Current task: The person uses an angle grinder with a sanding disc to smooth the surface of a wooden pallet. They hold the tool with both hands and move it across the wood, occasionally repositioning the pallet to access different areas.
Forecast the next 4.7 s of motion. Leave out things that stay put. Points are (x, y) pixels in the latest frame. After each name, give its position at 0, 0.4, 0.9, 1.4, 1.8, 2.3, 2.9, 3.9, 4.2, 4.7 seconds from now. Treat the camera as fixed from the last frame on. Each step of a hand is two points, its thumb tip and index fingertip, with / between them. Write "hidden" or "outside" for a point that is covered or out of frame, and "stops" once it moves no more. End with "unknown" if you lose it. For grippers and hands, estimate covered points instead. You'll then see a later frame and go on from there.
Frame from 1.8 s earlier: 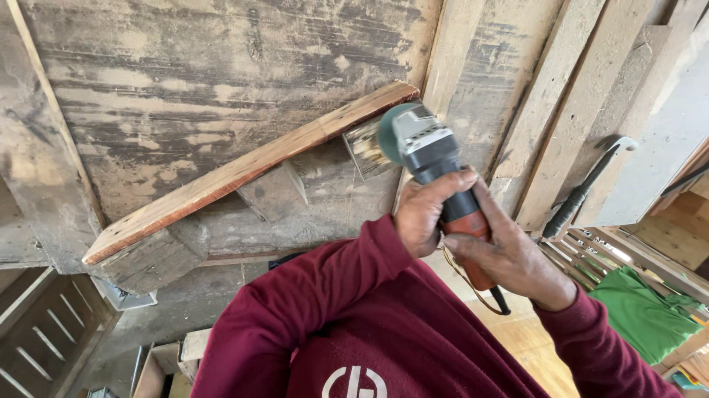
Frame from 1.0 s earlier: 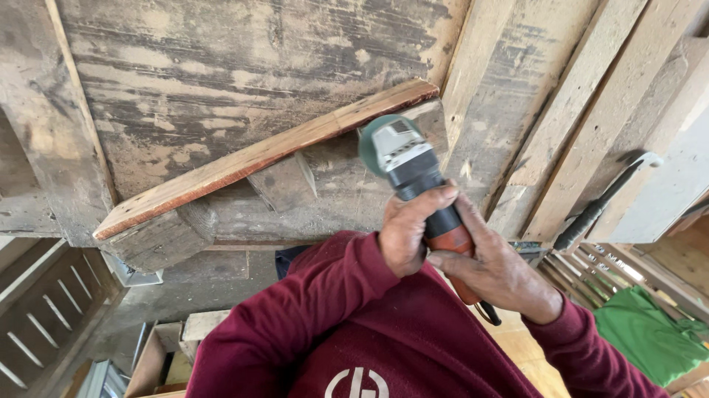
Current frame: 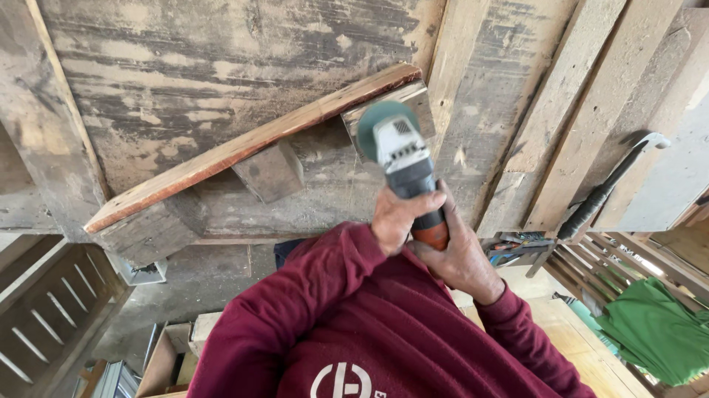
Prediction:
angle grinder with green sanding disc: (412, 179) (430, 182) (443, 180) (446, 193) (446, 184) (457, 159) (389, 193) (397, 193) (424, 178) (399, 220)
left hand: (441, 198)/(434, 185) (459, 205)/(448, 187) (472, 205)/(466, 189) (477, 204)/(473, 192) (475, 200)/(470, 185) (486, 168)/(485, 165) (418, 210)/(420, 199) (423, 207)/(423, 192) (449, 200)/(442, 178) (427, 238)/(426, 225)
right hand: (413, 246)/(445, 179) (426, 247)/(464, 187) (436, 248)/(469, 192) (438, 252)/(476, 191) (440, 248)/(478, 183) (461, 231)/(487, 166) (403, 261)/(423, 195) (403, 258)/(433, 193) (420, 245)/(459, 185) (404, 285)/(433, 222)

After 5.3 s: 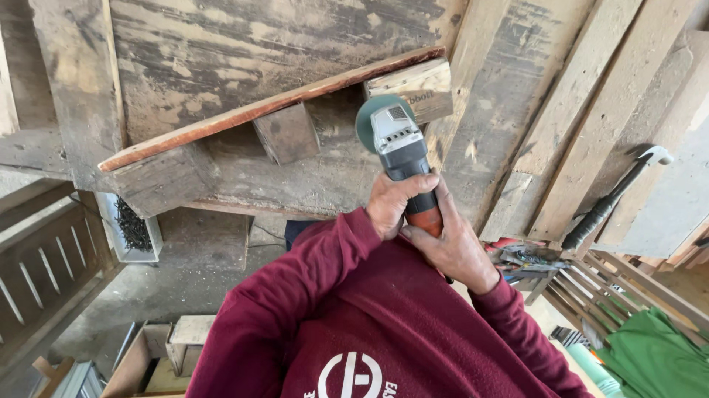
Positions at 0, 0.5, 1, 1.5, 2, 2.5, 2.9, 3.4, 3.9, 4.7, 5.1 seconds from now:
angle grinder with green sanding disc: (405, 164) (418, 182) (423, 178) (425, 184) (443, 182) (468, 173) (429, 176) (451, 169) (456, 153) (460, 163) (445, 146)
left hand: (433, 188)/(433, 181) (445, 190)/(443, 181) (447, 203)/(445, 191) (450, 205)/(444, 187) (465, 203)/(454, 179) (491, 195)/(487, 181) (455, 196)/(450, 183) (476, 187)/(471, 174) (481, 180)/(475, 170) (485, 176)/(481, 169) (471, 175)/(465, 167)
right hand: (409, 235)/(441, 177) (417, 244)/(451, 181) (418, 241)/(457, 185) (426, 243)/(460, 183) (440, 239)/(479, 182) (456, 230)/(501, 178) (432, 238)/(467, 180) (447, 230)/(486, 172) (449, 223)/(490, 166) (451, 222)/(490, 169) (439, 219)/(476, 163)

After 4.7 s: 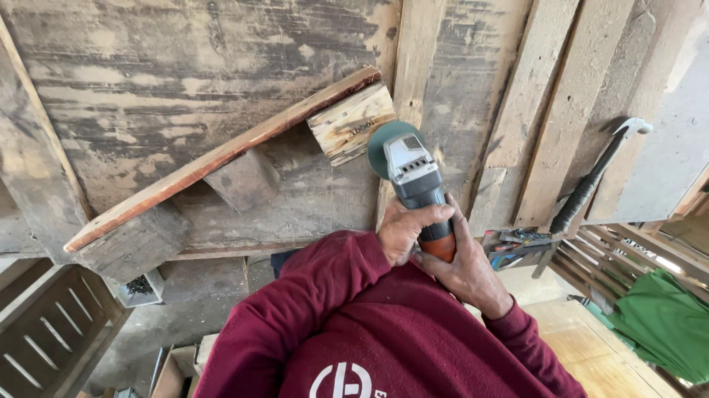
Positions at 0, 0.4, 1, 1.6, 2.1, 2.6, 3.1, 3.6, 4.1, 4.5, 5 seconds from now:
angle grinder with green sanding disc: (420, 190) (400, 176) (387, 182) (395, 183) (399, 207) (406, 198) (427, 194) (402, 201) (375, 214) (399, 202) (429, 192)
left hand: (445, 204)/(442, 192) (429, 207)/(424, 195) (416, 209)/(416, 202) (427, 210)/(420, 197) (427, 222)/(419, 206) (433, 220)/(424, 202) (454, 215)/(449, 203) (430, 223)/(423, 208) (403, 234)/(396, 215) (425, 225)/(414, 202) (454, 219)/(452, 201)
right hand: (418, 253)/(452, 190) (405, 253)/(437, 187) (398, 258)/(426, 190) (401, 256)/(434, 189) (404, 270)/(435, 203) (412, 258)/(442, 198) (427, 258)/(461, 194) (410, 262)/(439, 201) (393, 271)/(411, 207) (408, 261)/(434, 199) (425, 254)/(463, 199)

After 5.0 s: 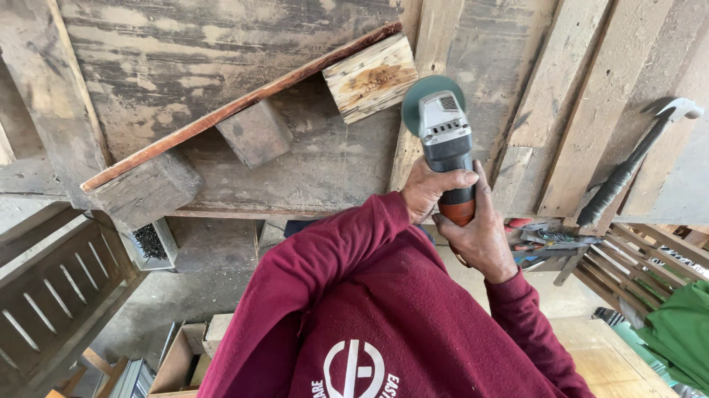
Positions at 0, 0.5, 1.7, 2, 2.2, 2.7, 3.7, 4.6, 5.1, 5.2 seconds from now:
angle grinder with green sanding disc: (448, 153) (383, 168) (386, 180) (386, 177) (388, 179) (400, 152) (411, 134) (448, 134) (382, 147) (381, 148)
left hand: (472, 179)/(471, 163) (408, 187)/(405, 173) (413, 199)/(410, 183) (414, 197)/(409, 180) (415, 194)/(412, 181) (427, 178)/(423, 167) (443, 155)/(437, 139) (472, 154)/(471, 142) (408, 162)/(412, 145) (406, 166)/(408, 147)
right hand: (438, 216)/(482, 162) (391, 231)/(421, 167) (392, 241)/(421, 177) (392, 242)/(423, 177) (394, 241)/(424, 173) (401, 225)/(440, 159) (419, 201)/(453, 132) (438, 198)/(482, 138) (401, 214)/(423, 149) (399, 212)/(420, 147)

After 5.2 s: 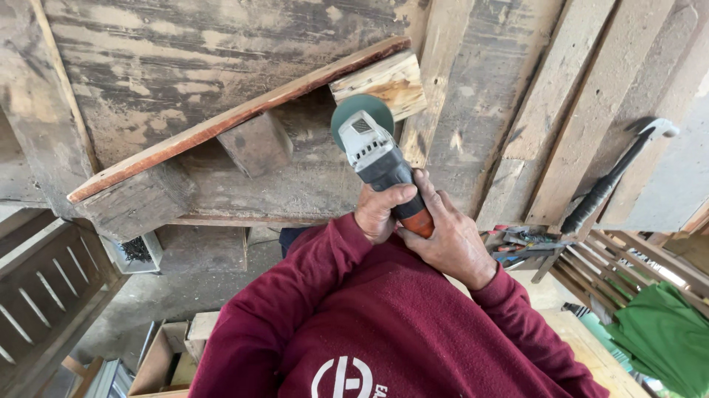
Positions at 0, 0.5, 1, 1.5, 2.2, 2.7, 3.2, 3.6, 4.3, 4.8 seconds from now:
angle grinder with green sanding disc: (384, 169) (412, 169) (430, 169) (462, 161) (382, 188) (425, 175) (410, 167) (403, 165) (451, 150) (372, 156)
left hand: (411, 190)/(411, 168) (438, 190)/(434, 170) (456, 193)/(452, 175) (487, 192)/(486, 170) (408, 212)/(404, 194) (451, 200)/(447, 179) (439, 190)/(433, 171) (431, 187)/(429, 168) (473, 178)/(469, 158) (399, 174)/(398, 153)
right hand: (401, 233)/(423, 169) (420, 230)/(449, 168) (433, 228)/(468, 168) (451, 222)/(495, 166) (393, 250)/(419, 188) (426, 236)/(460, 178) (412, 233)/(449, 169) (408, 229)/(441, 166) (438, 217)/(485, 162) (393, 224)/(409, 158)

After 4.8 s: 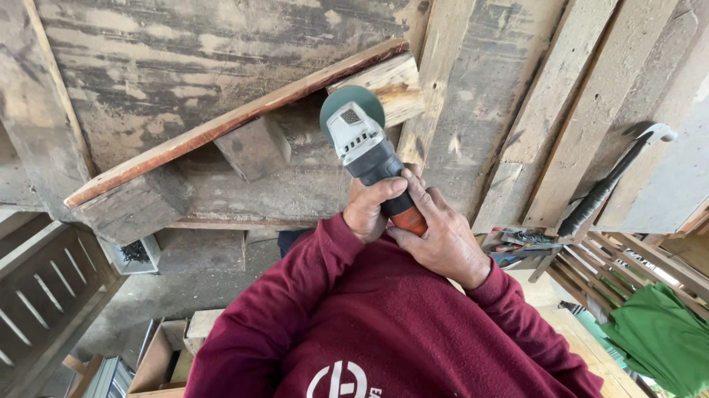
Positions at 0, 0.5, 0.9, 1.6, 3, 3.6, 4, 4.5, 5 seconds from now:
angle grinder with green sanding disc: (373, 164) (419, 154) (460, 145) (386, 169) (405, 199) (411, 205) (317, 234) (266, 218) (259, 218)
left hand: (400, 184)/(400, 162) (448, 177)/(445, 156) (483, 175)/(481, 153) (413, 189)/(412, 167) (430, 223)/(424, 198) (438, 230)/(434, 205) (341, 257)/(340, 235) (287, 244)/(296, 226) (282, 230)/(289, 213)
right hand: (392, 233)/(410, 167) (419, 220)/(457, 156) (446, 212)/(493, 156) (396, 231)/(420, 169) (404, 259)/(439, 198) (416, 269)/(447, 208) (333, 299)/(355, 231) (276, 286)/(306, 221) (267, 283)/(290, 214)

